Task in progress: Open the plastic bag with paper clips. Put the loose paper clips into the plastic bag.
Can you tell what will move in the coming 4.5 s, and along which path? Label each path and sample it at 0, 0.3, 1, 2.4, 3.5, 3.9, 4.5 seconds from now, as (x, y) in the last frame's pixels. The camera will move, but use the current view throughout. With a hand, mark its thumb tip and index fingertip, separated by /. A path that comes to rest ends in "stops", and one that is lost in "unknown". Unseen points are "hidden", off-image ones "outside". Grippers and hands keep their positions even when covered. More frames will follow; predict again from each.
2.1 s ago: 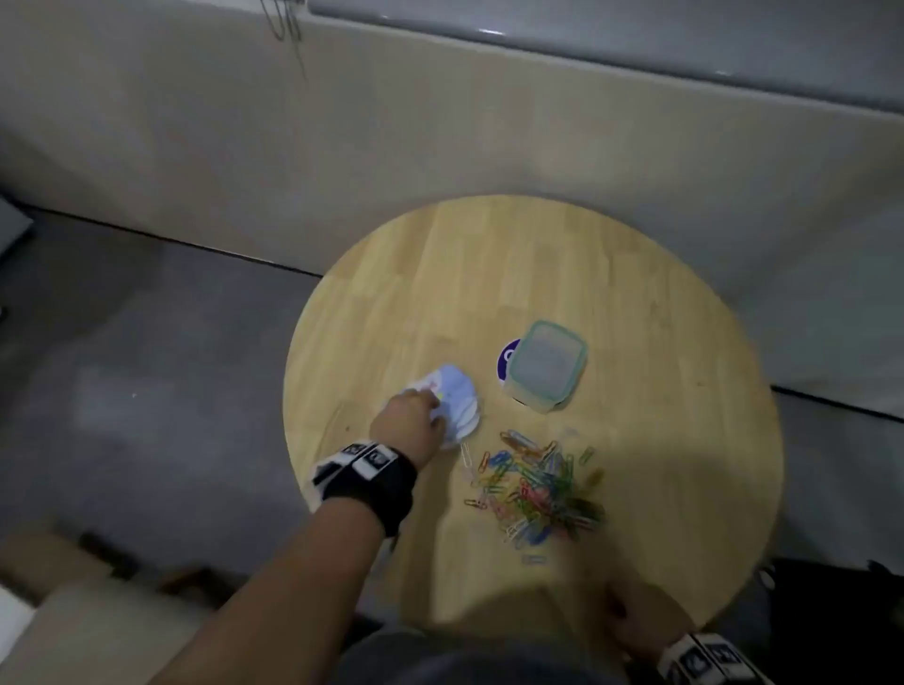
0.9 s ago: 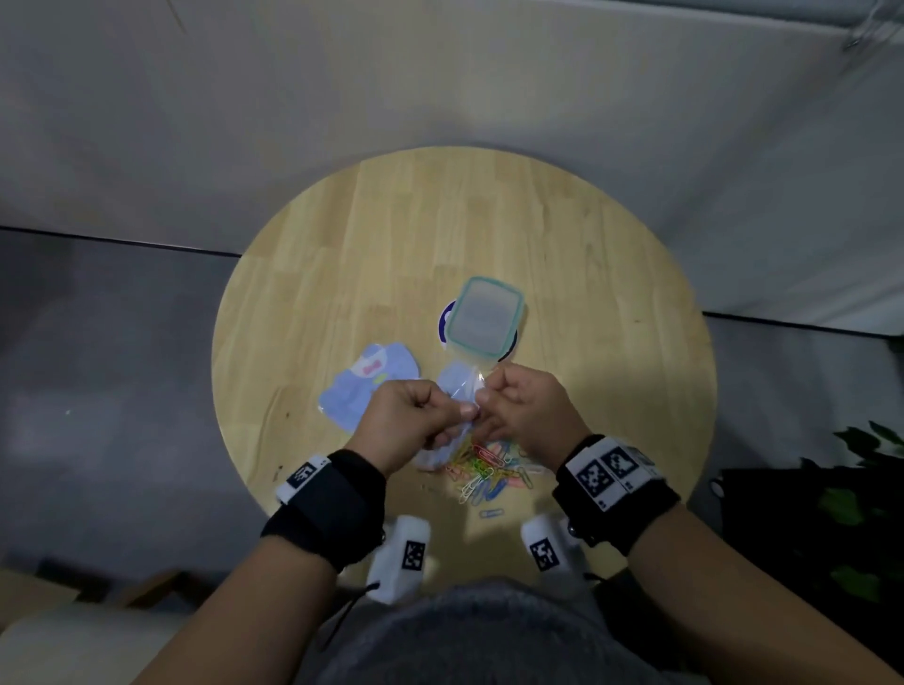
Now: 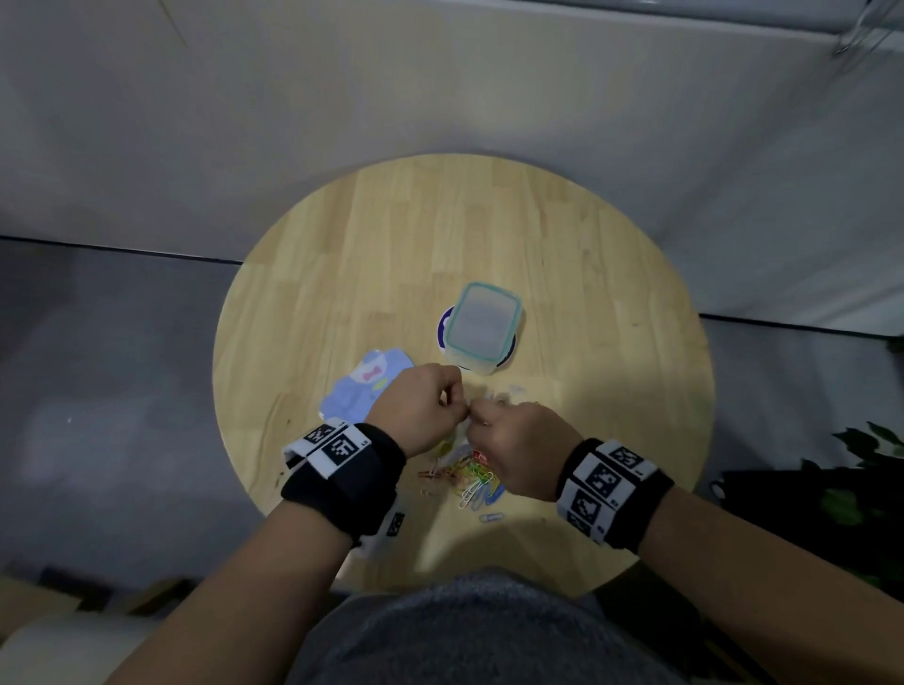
small lavender plastic bag: (458, 435) (462, 436) (473, 453) (452, 460) (472, 419) (451, 425) (462, 436)
bunch of colorful paper clips: (473, 473) (473, 473) (473, 473) (495, 446) (510, 456) (495, 450) (499, 448)
left hand: (461, 404)/(455, 411) (493, 487)/(494, 398) (486, 483)/(479, 432) (471, 483)/(447, 431) (495, 440)/(460, 401) (485, 444)/(444, 399) (484, 465)/(452, 410)
right hand: (499, 458)/(492, 451) (487, 472)/(458, 461) (496, 480)/(463, 469) (528, 431)/(520, 430) (510, 401)/(498, 386) (524, 480)/(534, 440) (521, 430)/(521, 430)

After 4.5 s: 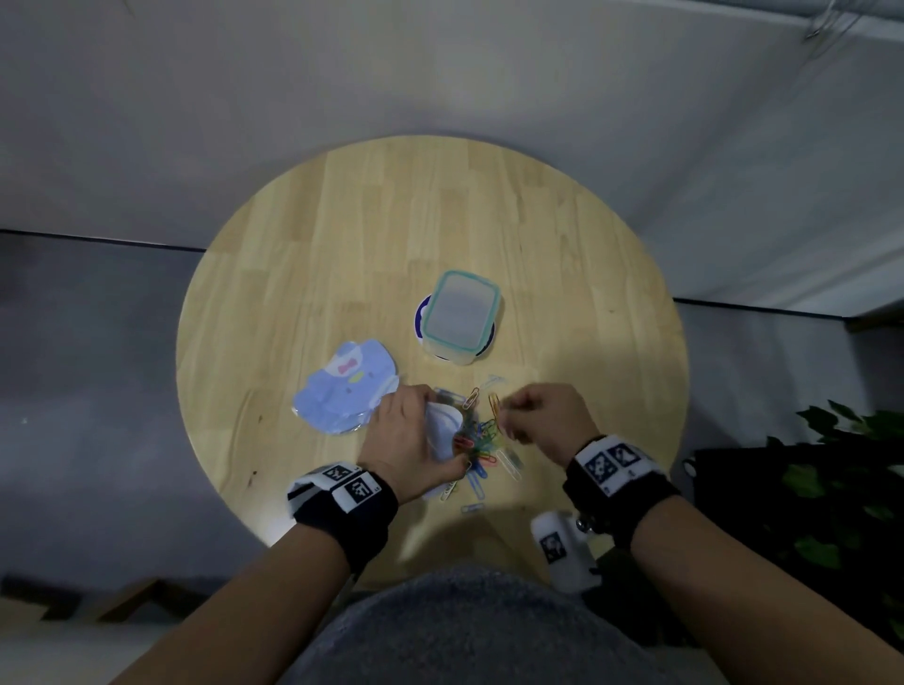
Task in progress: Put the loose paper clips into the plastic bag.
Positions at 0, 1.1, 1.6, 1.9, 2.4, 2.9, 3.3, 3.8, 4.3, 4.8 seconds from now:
small lavender plastic bag: (442, 429) (428, 414) (419, 427) (441, 423) (463, 394) (463, 378) (472, 384) (463, 379) (445, 392) (418, 427)
bunch of colorful paper clips: (480, 441) (472, 442) (461, 438) (481, 436) (499, 357) (475, 368) (475, 373) (476, 461) (476, 461) (464, 439)
left hand: (465, 458)/(432, 402) (460, 430)/(415, 389) (450, 448)/(404, 412) (477, 448)/(427, 407) (491, 417)/(449, 375) (489, 391)/(442, 360) (492, 386)/(456, 365) (492, 398)/(446, 335) (470, 417)/(423, 362) (446, 460)/(401, 377)
right hand: (502, 421)/(502, 421) (488, 459)/(492, 395) (481, 434)/(485, 430) (499, 418)/(503, 417) (504, 352)/(508, 354) (484, 371)/(479, 362) (476, 370)/(475, 361) (466, 382)/(470, 388) (493, 363)/(505, 366) (496, 459)/(490, 430)

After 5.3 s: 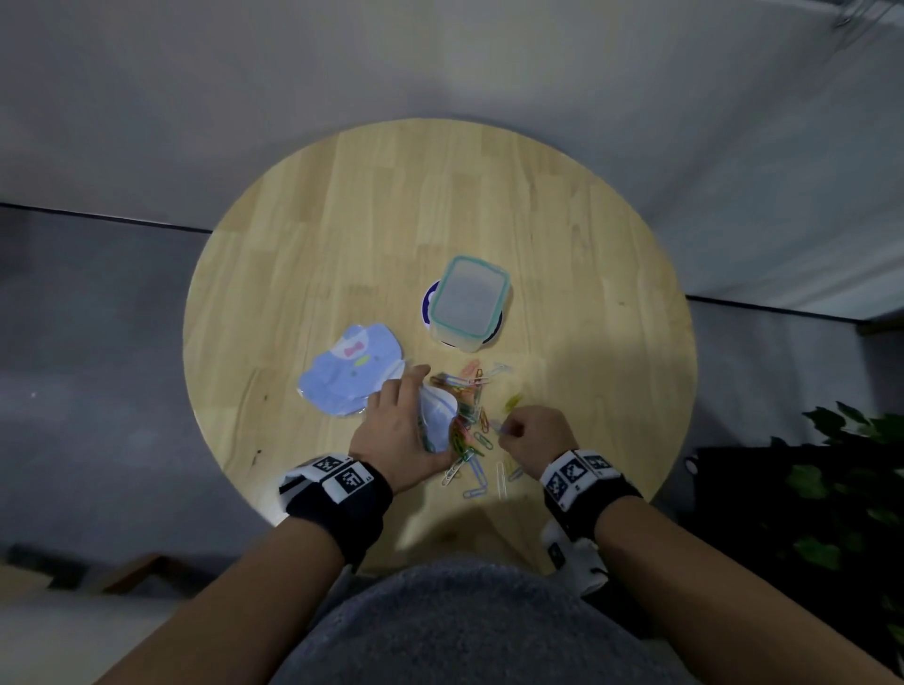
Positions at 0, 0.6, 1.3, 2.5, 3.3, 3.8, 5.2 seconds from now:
small lavender plastic bag: (436, 417) (458, 404) (415, 427) (413, 427) (454, 400) (460, 380) (428, 393)
bunch of colorful paper clips: (472, 427) (474, 455) (460, 428) (457, 417) (487, 367) (472, 348) (476, 424)
left hand: (457, 452)/(426, 368) (476, 437)/(450, 355) (435, 465)/(403, 386) (430, 458)/(396, 385) (477, 434)/(439, 356) (480, 397)/(436, 335) (454, 423)/(410, 362)
right hand: (504, 433)/(505, 436) (459, 390)/(470, 390) (435, 533)/(458, 514) (464, 442)/(464, 430) (484, 362)/(488, 362) (467, 350)/(463, 342) (510, 502)/(525, 449)

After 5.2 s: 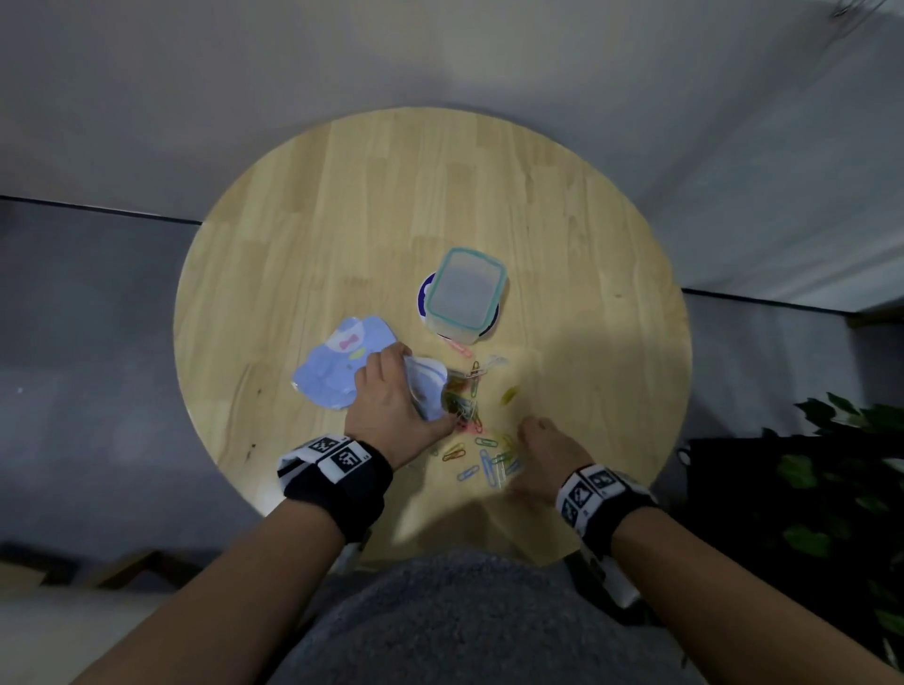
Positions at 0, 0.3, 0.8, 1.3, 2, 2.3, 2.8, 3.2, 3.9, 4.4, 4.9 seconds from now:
small lavender plastic bag: (425, 386) (420, 387) (423, 387) (455, 385) (471, 364) (473, 371) (418, 385) (404, 389) (424, 391) (461, 381) (466, 376)
bunch of colorful paper clips: (473, 417) (466, 417) (461, 414) (498, 376) (483, 343) (481, 457) (481, 457) (453, 409) (461, 405) (481, 337) (471, 445)
left hand: (452, 416)/(407, 354) (447, 417)/(401, 356) (461, 421)/(403, 357) (478, 419)/(436, 350) (485, 376)/(451, 326) (490, 388)/(458, 325) (442, 412)/(400, 356) (432, 417)/(385, 363) (450, 425)/(407, 361) (469, 412)/(443, 353) (476, 386)/(453, 342)
right hand: (507, 494)/(522, 441) (483, 437)/(491, 419) (482, 445)/(480, 438) (494, 369)/(502, 368) (481, 345)/(483, 340) (476, 351)/(477, 336) (483, 485)/(512, 447) (464, 436)/(464, 405) (477, 425)/(478, 410) (484, 359)/(487, 367) (470, 360)/(474, 354)

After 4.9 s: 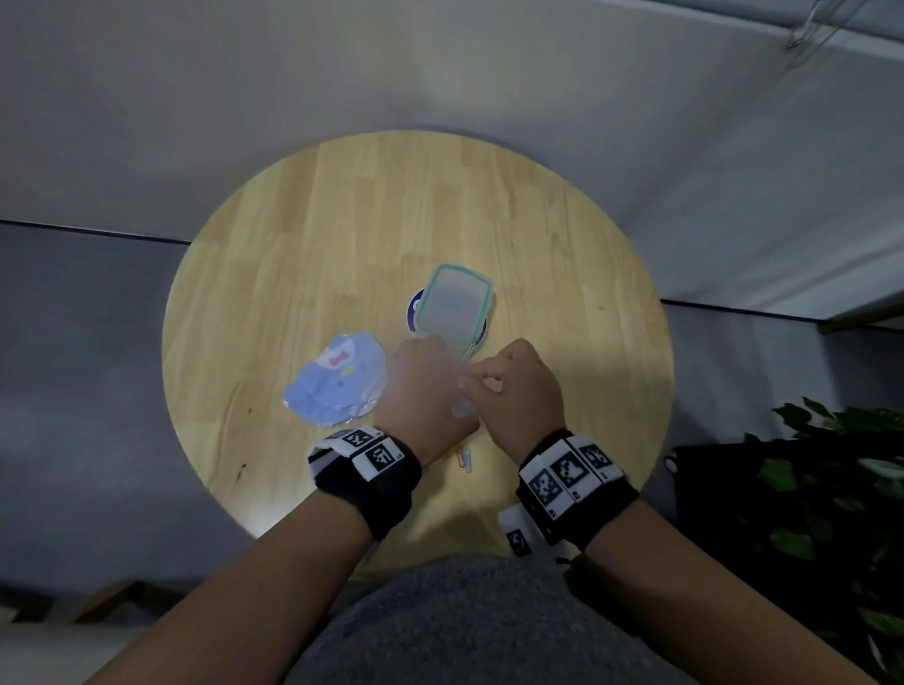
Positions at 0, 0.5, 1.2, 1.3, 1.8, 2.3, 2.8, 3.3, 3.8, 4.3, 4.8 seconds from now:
small lavender plastic bag: (456, 390) (458, 384) (407, 411) (402, 410) (421, 407) (452, 397) (470, 394) (469, 390) (463, 391) (457, 390) (406, 404)
bunch of colorful paper clips: (463, 456) (463, 456) (463, 456) (463, 456) (469, 416) (489, 373) (478, 374) (474, 359) (464, 456) stops
left hand: (466, 399)/(443, 357) (481, 397)/(445, 344) (440, 437)/(390, 383) (437, 434)/(385, 383) (443, 437)/(405, 382) (467, 419)/(439, 374) (481, 423)/(457, 362) (477, 414)/(449, 357) (472, 412)/(448, 357) (474, 403)/(442, 348) (433, 427)/(391, 384)
right hand: (460, 374)/(464, 368) (480, 366)/(477, 362) (504, 408)/(458, 368) (500, 400)/(456, 372) (491, 403)/(486, 399) (483, 383)/(490, 385) (478, 389)/(475, 382) (489, 365)/(467, 362) (469, 403)/(477, 389) (456, 396)/(431, 402) (510, 435)/(504, 420)

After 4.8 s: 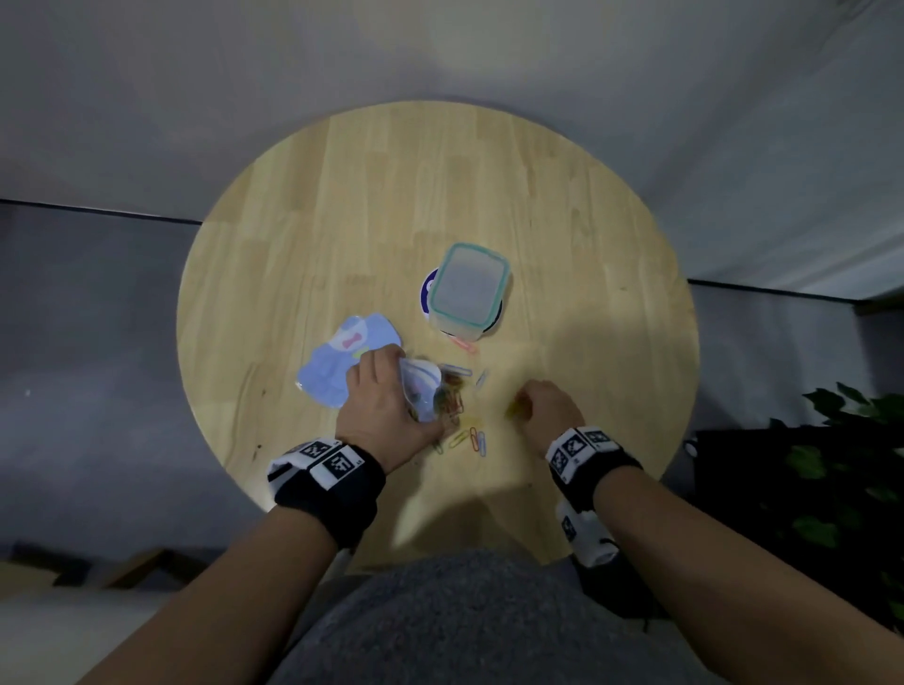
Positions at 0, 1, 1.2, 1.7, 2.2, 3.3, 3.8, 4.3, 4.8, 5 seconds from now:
small lavender plastic bag: (420, 387) (431, 393) (452, 388) (415, 384) (399, 388) (458, 388) (476, 368) (477, 367) (484, 365) (489, 362)
bunch of colorful paper clips: (459, 412) (459, 412) (459, 412) (459, 412) (441, 412) (493, 396) (490, 315) (476, 342) (494, 461) (494, 461)
left hand: (447, 411)/(405, 366) (441, 419)/(411, 366) (455, 408)/(433, 360) (437, 406)/(399, 356) (413, 405)/(381, 362) (468, 404)/(442, 360) (485, 400)/(459, 344) (485, 381)/(462, 341) (493, 377)/(462, 330) (497, 375)/(467, 324)
right hand: (526, 419)/(520, 404) (490, 419)/(484, 413) (496, 386)/(493, 385) (484, 353)/(474, 340) (449, 421)/(448, 385) (496, 404)/(496, 403) (486, 339)/(495, 332) (488, 362)/(481, 358) (487, 329)/(479, 314) (484, 336)/(482, 327)

